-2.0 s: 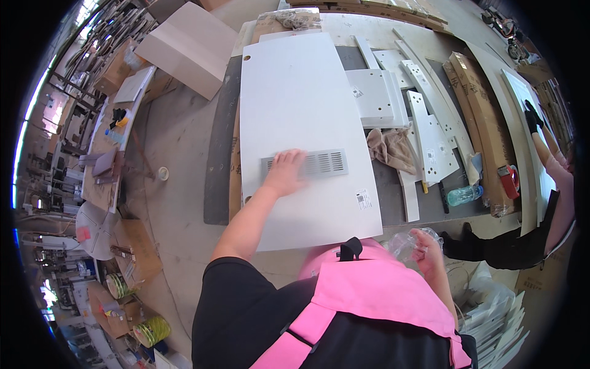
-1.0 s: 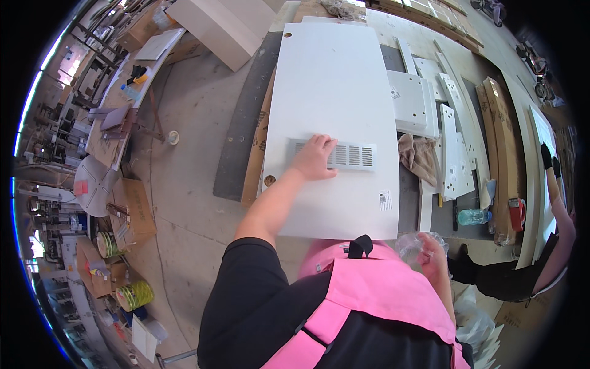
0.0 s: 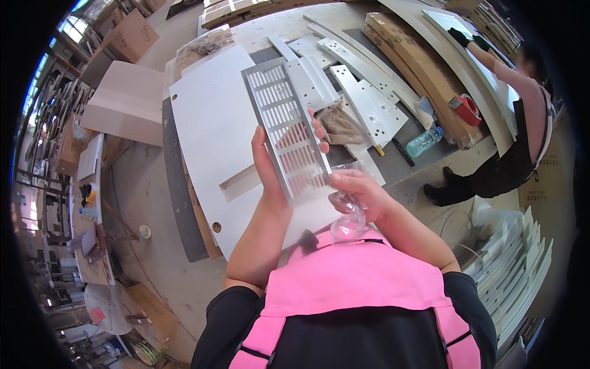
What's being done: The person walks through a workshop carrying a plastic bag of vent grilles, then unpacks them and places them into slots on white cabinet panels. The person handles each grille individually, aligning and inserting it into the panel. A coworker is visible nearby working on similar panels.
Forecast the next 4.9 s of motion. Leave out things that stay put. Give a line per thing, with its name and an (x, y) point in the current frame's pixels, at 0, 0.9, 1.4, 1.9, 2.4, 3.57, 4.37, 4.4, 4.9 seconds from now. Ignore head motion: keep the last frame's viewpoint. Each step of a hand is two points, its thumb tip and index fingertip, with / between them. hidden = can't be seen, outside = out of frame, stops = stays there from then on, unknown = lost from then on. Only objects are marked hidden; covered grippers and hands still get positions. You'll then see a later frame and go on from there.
silver slotted vent grille: (287, 132) (343, 145) (352, 155) (321, 133) (359, 133) (476, 164) (462, 183) (461, 183) (435, 165)
clear plastic wrapper: (350, 205) (384, 220) (393, 226) (387, 218) (423, 199) (475, 204) (457, 220) (457, 220) (425, 209)
left hand: (259, 126)/(310, 111) (309, 130)/(358, 124) (318, 138)/(366, 134) (297, 147)/(337, 117) (345, 143)/(361, 126) (471, 190)/(468, 145) (463, 207)/(468, 159) (462, 206)/(467, 159) (421, 190)/(417, 138)
right hand: (333, 175)/(326, 185) (365, 208)/(352, 205) (370, 222)/(360, 220) (368, 217)/(363, 173) (399, 189)/(415, 146) (470, 206)/(464, 149) (435, 218)/(444, 168) (434, 218)/(443, 168) (423, 183)/(423, 150)

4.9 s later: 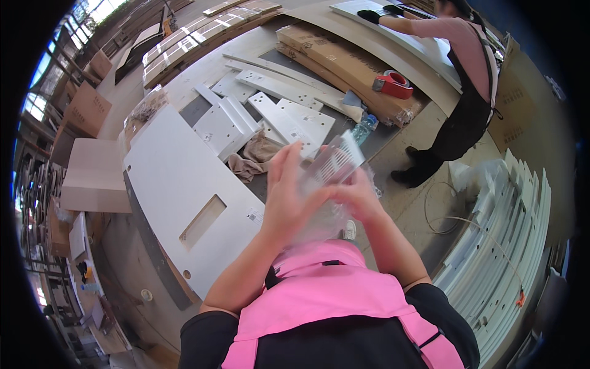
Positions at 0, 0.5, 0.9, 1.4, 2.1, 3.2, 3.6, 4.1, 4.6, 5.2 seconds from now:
silver slotted vent grille: (332, 164) (267, 188) (251, 200) (197, 219) (203, 222) (205, 223) (204, 223) (204, 221) stops
clear plastic wrapper: (343, 210) (308, 213) (295, 204) (328, 221) (337, 223) (328, 215) (318, 215) (331, 221) (333, 218) (324, 224)
left hand: (327, 195)/(301, 146) (256, 217)/(247, 187) (260, 232)/(235, 201) (203, 233)/(194, 208) (214, 233)/(207, 212) (215, 230)/(204, 213) (178, 217)/(178, 208) (208, 236)/(200, 215) (211, 234)/(201, 215) (205, 233)/(200, 212)
right hand: (326, 187)/(326, 152) (287, 186)/(285, 180) (269, 195)/(270, 203) (316, 200)/(314, 202) (328, 202)/(325, 204) (315, 196)/(314, 199) (303, 194)/(302, 197) (321, 200)/(320, 202) (322, 197)/(321, 199) (314, 204)/(312, 206)

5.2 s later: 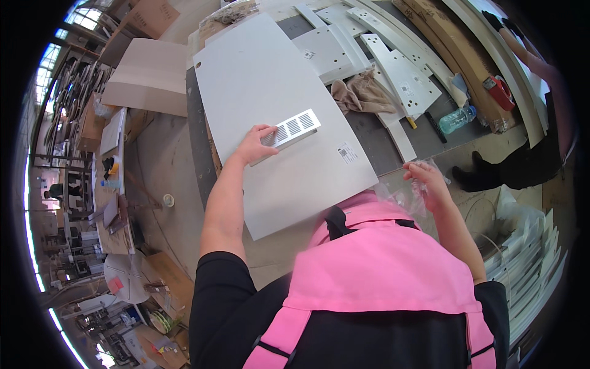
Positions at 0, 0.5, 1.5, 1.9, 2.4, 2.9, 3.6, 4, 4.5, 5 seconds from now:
clear plastic wrapper: (412, 189) (418, 200) (416, 204) (416, 192) (424, 194) (416, 192) (418, 190) (416, 188) (419, 186) (422, 187)
left hand: (275, 153)/(276, 128) (277, 156)/(277, 125) (276, 158)/(274, 123) (275, 150)/(272, 124) (275, 155)/(270, 127) (292, 149)/(276, 128) (297, 160)/(298, 143) (256, 183)/(243, 176) (248, 163)/(245, 164) (249, 160)/(249, 161)
right hand: (412, 165)/(406, 166) (420, 175)/(413, 176) (422, 180)/(416, 179) (417, 171)/(411, 171) (425, 176)/(418, 175) (421, 168)/(416, 168) (421, 164)/(416, 165) (419, 165)/(413, 167) (418, 164)/(412, 165) (425, 163)/(418, 163)

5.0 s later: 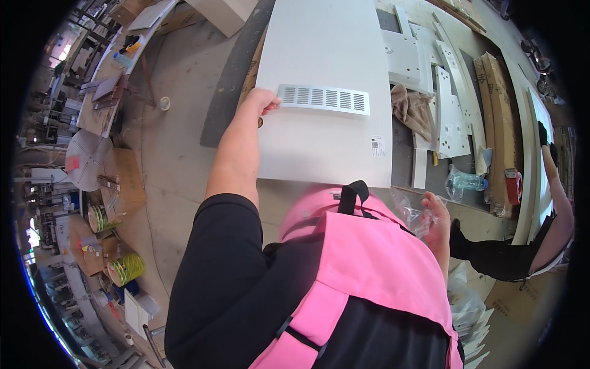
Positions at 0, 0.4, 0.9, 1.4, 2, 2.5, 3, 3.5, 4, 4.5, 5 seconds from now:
silver slotted vent grille: (324, 98) (323, 98) (326, 97) (327, 96) (326, 95) (326, 97) (329, 99) (336, 85) (423, 118) (430, 110) (422, 104)
clear plastic wrapper: (419, 215) (420, 212) (417, 217) (414, 222) (405, 228) (403, 223) (410, 221) (417, 210) (418, 182) (439, 198) (449, 192)
left hand: (279, 101)/(278, 102) (280, 99)/(276, 89) (314, 110)/(327, 87) (307, 103)/(316, 84) (306, 103)/(315, 85) (304, 105)/(316, 81) (309, 104)/(318, 84) (319, 84)/(318, 79) (407, 118)/(410, 110) (448, 157)/(455, 127) (450, 167)/(459, 122)
right hand: (434, 196)/(427, 194) (431, 191)/(425, 188) (427, 199)/(421, 196) (421, 210)/(415, 206) (419, 215)/(413, 211) (417, 209)/(412, 206) (418, 210)/(412, 207) (416, 203)/(415, 190) (418, 173)/(414, 166) (445, 192)/(444, 157) (448, 186)/(455, 156)

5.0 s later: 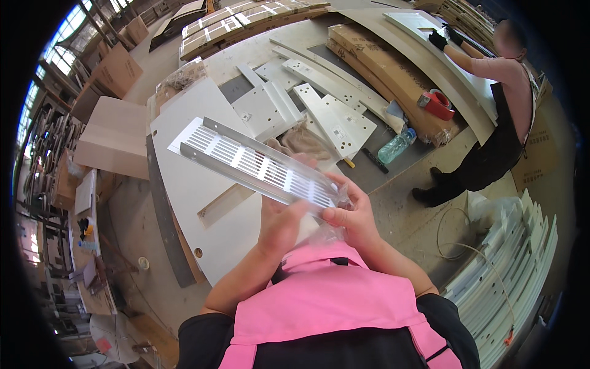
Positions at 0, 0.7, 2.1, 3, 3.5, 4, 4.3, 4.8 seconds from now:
silver slotted vent grille: (258, 169) (280, 174) (299, 245) (305, 222) (312, 232) (314, 235) (296, 196) (225, 184)
clear plastic wrapper: (336, 210) (349, 222) (356, 244) (370, 231) (376, 232) (377, 230) (357, 230) (328, 240)
left hand: (304, 201)/(292, 153) (317, 200)/(302, 169) (333, 257)/(327, 224) (264, 252)/(246, 197) (276, 262)/(261, 222) (277, 262)/(265, 229) (229, 235)/(224, 198) (236, 201)/(218, 177)
right hand: (323, 211)/(322, 174) (343, 213)/(340, 178) (339, 257)/(341, 220) (362, 230)/(360, 191) (368, 233)/(359, 195) (370, 232)/(361, 198) (350, 214)/(342, 194) (315, 231)/(310, 206)

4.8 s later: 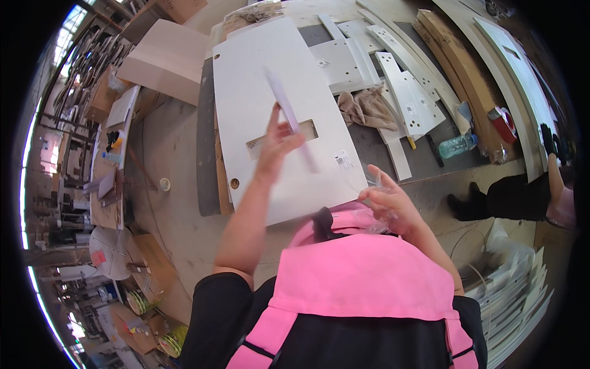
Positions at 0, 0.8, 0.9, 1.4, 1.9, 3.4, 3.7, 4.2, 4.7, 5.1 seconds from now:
silver slotted vent grille: (290, 120) (280, 140) (281, 141) (283, 141) (283, 142) (292, 148) stops
clear plastic wrapper: (380, 208) (399, 206) (394, 199) (396, 195) (394, 195) (352, 206) (347, 205) (342, 177) (349, 177) (354, 172)
left hand: (301, 139)/(286, 110) (282, 155)/(282, 130) (289, 154)/(284, 130) (226, 143)/(225, 140) (245, 145)/(246, 148) (284, 160)/(278, 133) stops
right hand: (373, 195)/(371, 170) (413, 193)/(408, 183) (410, 190)/(405, 180) (413, 183)/(409, 174) (410, 183)/(404, 176) (347, 195)/(353, 189) (338, 189)/(343, 185) (343, 155)/(345, 149) (326, 142)/(332, 130) (333, 133)/(339, 124)

